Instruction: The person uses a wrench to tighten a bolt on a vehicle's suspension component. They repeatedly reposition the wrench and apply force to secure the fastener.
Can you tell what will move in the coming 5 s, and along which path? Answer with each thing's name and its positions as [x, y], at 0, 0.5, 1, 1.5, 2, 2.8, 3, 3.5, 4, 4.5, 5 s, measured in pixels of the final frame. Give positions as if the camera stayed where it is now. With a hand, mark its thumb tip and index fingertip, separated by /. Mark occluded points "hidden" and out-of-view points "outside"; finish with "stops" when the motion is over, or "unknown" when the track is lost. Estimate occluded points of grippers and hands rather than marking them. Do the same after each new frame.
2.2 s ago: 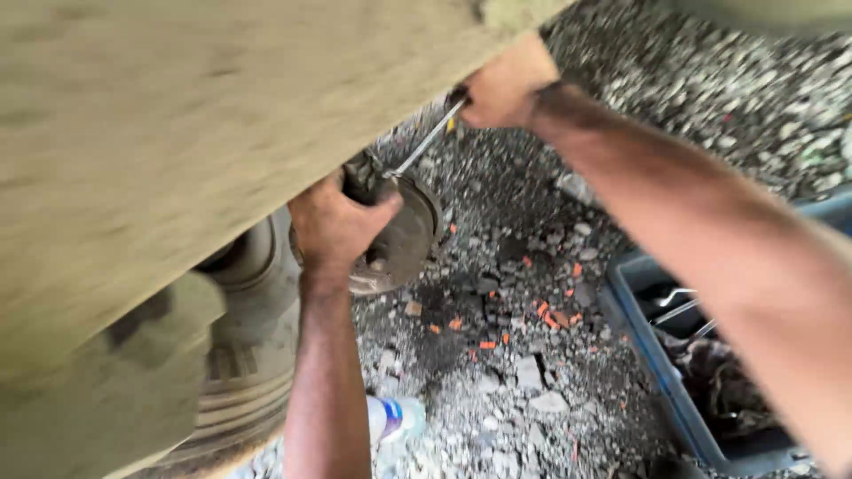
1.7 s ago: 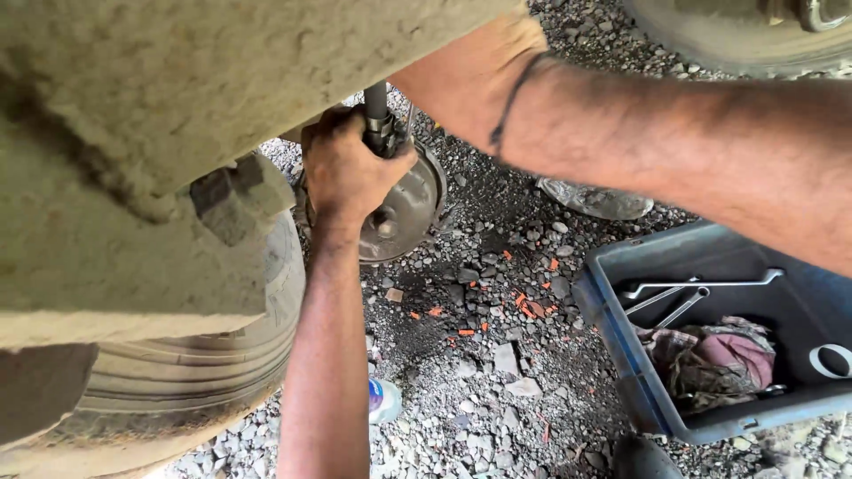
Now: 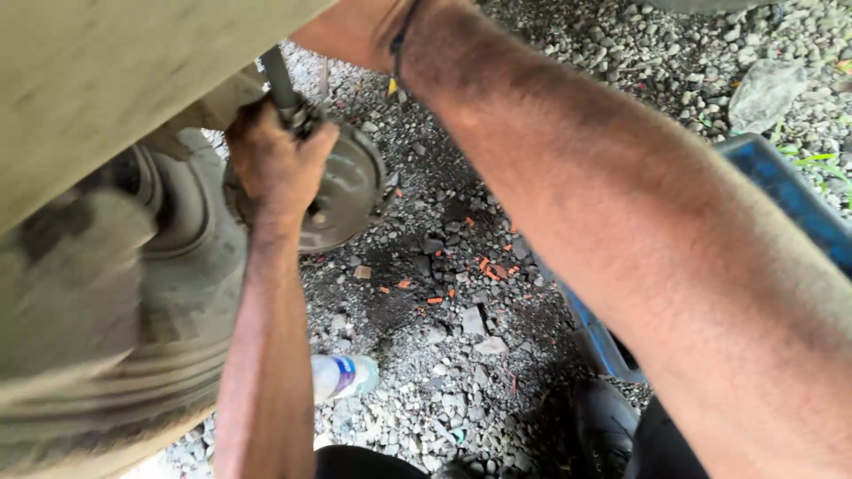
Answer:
slim silver wrench: [324, 73] [339, 71] [353, 69] [368, 67] [340, 51] [347, 62] [387, 63] hidden hidden hidden [402, 40]
left hand: [327, 125]/[303, 121] [309, 142]/[294, 144] [325, 137]/[282, 114] [304, 102]/[295, 94] [298, 100]/[297, 100] [294, 113]/[303, 106] [293, 114]/[296, 98] [295, 112]/[295, 93] [295, 111]/[296, 94] [293, 113]/[293, 99] [239, 115]/[237, 123]

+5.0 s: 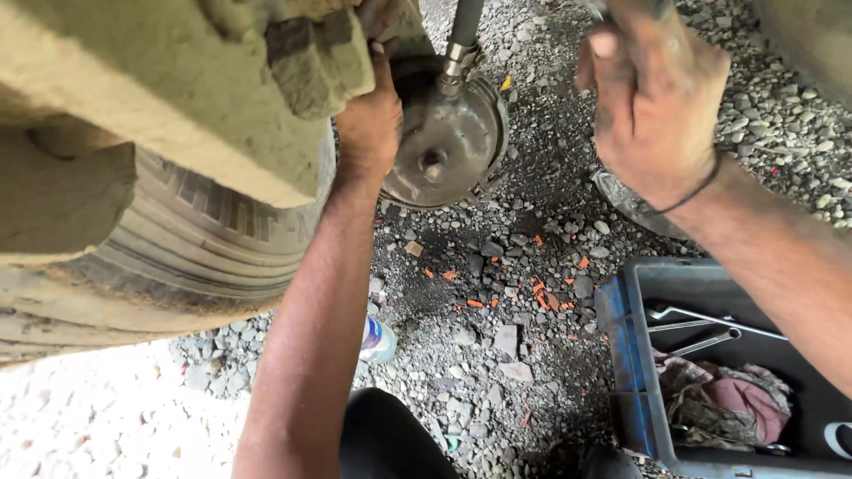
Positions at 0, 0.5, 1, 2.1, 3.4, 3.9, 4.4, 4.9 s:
slim silver wrench: [606, 11] hidden hidden [456, 54] [653, 361] [688, 347] [749, 321] outside
dirty pink and grey rag: [723, 402] [723, 402] [723, 402] [723, 402] [723, 402] [819, 351] [787, 358] [787, 358]
left hand: [378, 48]/[373, 56] [388, 60]/[379, 58] [361, 48]/[361, 32] [376, 66]/[382, 72] unknown
right hand: [592, 48]/[564, 44] [589, 57]/[581, 76] [566, 55]/[554, 40] [548, 68]/[523, 42] [674, 400]/[671, 369] [805, 369]/[833, 362] [680, 394]/[663, 368] [809, 298]/[815, 285]

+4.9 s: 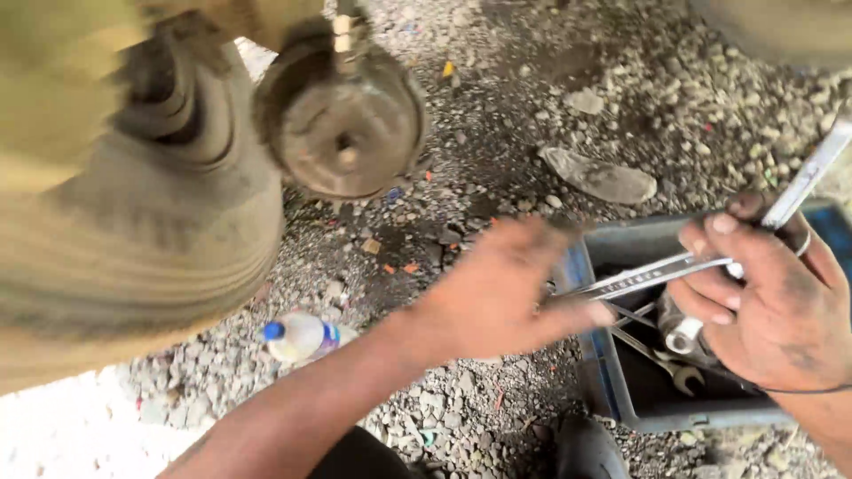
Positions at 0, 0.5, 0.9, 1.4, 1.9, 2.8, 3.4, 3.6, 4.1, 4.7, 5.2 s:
slim silver wrench: [799, 189] [627, 238] [694, 322] stops
large silver open-ended wrench: [652, 275] [378, 182] [389, 159] [264, 70] [290, 78] [309, 70] [322, 65] [344, 52] [324, 59] [333, 62] [330, 61]
silver double open-ended wrench: hidden hidden hidden hidden [666, 279] [452, 52] [397, 41] [501, 61] [452, 34] hidden hidden
left hand: [576, 307]/[555, 240] [374, 251]/[388, 226] [350, 231]/[340, 229] [247, 103]/[213, 91] [270, 116]/[254, 105] [283, 101]/[272, 64] [292, 104]/[262, 49] [305, 125]/[279, 91] [293, 105]/[263, 65] [307, 113]/[271, 74] [308, 121]/[288, 100]
right hand: [733, 242]/[737, 228] [631, 250]/[640, 255] [641, 339]/[635, 317] [631, 305]/[637, 318] [670, 289]/[656, 287] [424, 20]/outside [443, 31]/[444, 23] outside/[470, 7] [450, 66]/[442, 33] [488, 34]/[479, 26] [473, 48]/[491, 51]

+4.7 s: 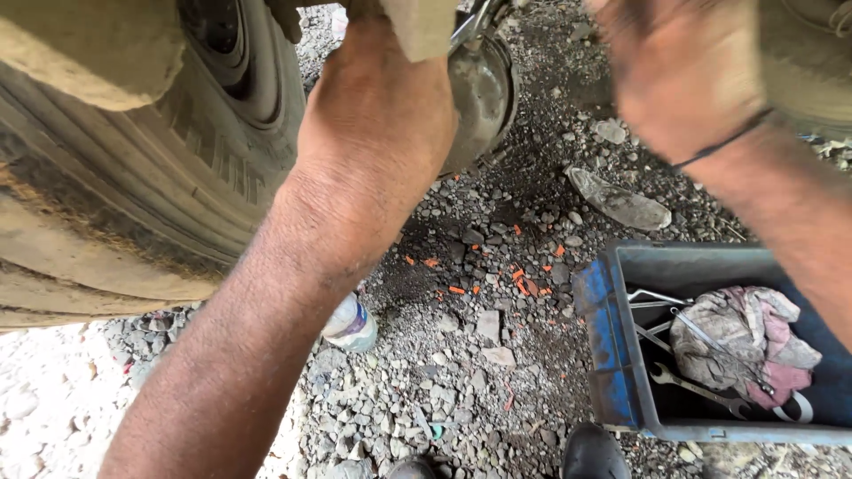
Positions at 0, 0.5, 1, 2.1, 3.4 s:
large silver open-ended wrench: [459, 36] [452, 37] [442, 45] [450, 44] [452, 30]
silver double open-ended wrench: hidden hidden [575, 25] outside [545, 49]
left hand: [419, 82]/[393, 37] [419, 90]/[403, 66] [416, 88]/[390, 69] [435, 95]/[415, 91] [460, 70]/[442, 58]
right hand: [608, 38]/[599, 29] [592, 48]/[605, 54] [572, 57]/[572, 1] [660, 0]/outside [573, 100]/[559, 54]

